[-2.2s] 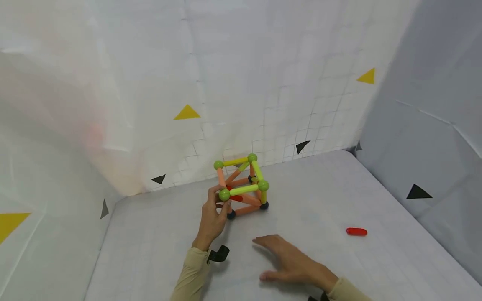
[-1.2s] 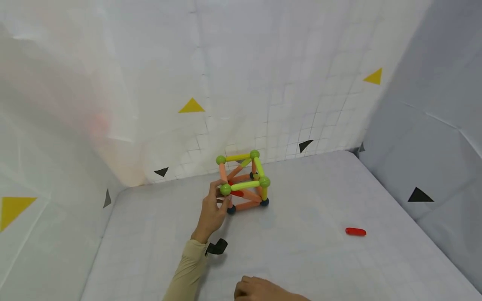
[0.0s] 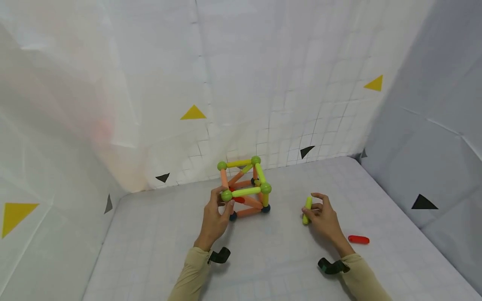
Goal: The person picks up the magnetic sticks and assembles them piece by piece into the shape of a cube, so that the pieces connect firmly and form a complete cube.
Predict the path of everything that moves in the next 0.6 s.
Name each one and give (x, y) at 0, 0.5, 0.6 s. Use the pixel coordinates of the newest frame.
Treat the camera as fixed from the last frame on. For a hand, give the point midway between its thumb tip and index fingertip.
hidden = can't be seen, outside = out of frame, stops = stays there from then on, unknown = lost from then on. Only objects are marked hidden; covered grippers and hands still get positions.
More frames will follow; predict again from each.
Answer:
long lime-green magnetic stick: (307, 210) (297, 193) (292, 185)
right hand: (312, 202) (306, 183) (302, 176)

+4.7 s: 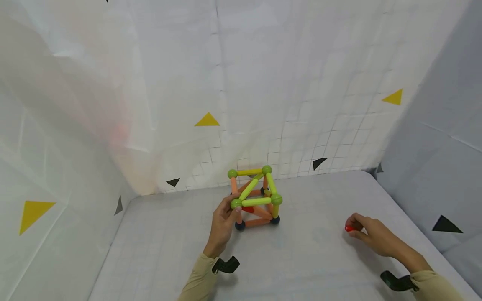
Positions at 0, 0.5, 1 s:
short red magnetic stick: (350, 228) (313, 186) hidden
right hand: (352, 232) (315, 191) unknown

